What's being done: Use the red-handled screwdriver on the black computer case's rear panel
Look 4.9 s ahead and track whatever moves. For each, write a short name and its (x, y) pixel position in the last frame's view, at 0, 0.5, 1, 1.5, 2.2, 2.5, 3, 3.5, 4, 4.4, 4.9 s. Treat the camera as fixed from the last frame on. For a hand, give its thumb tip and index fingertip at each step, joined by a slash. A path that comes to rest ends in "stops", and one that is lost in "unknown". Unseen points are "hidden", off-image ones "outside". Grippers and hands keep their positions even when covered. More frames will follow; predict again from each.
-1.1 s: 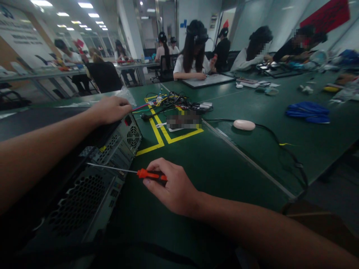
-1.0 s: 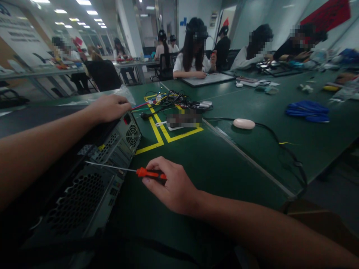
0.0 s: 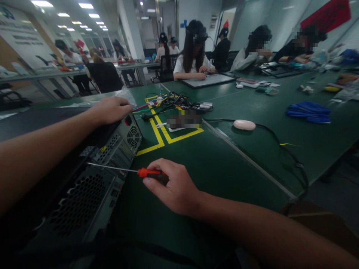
right hand: (143, 180)/(145, 174) (141, 187)/(145, 172) (144, 182)/(146, 176) (143, 182)/(146, 175) (138, 187)/(143, 172) (144, 183)/(145, 177) (143, 183)/(145, 176) (142, 184)/(144, 177) (142, 184)/(145, 176) (143, 178)/(143, 178) (145, 182)/(145, 177)

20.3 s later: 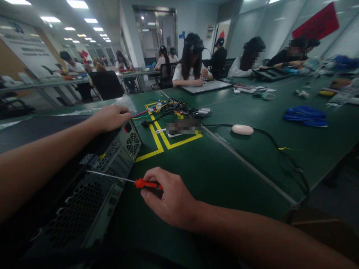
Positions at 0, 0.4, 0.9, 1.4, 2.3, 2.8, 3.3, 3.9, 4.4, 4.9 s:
right hand: (141, 193)/(142, 184) (141, 191)/(142, 184) (141, 190)/(142, 182) (141, 190)/(142, 181) (143, 191)/(143, 184) (141, 192)/(142, 184) (142, 191)/(143, 184) (142, 184)/(141, 184) (143, 190)/(143, 184) (141, 191)/(142, 184)

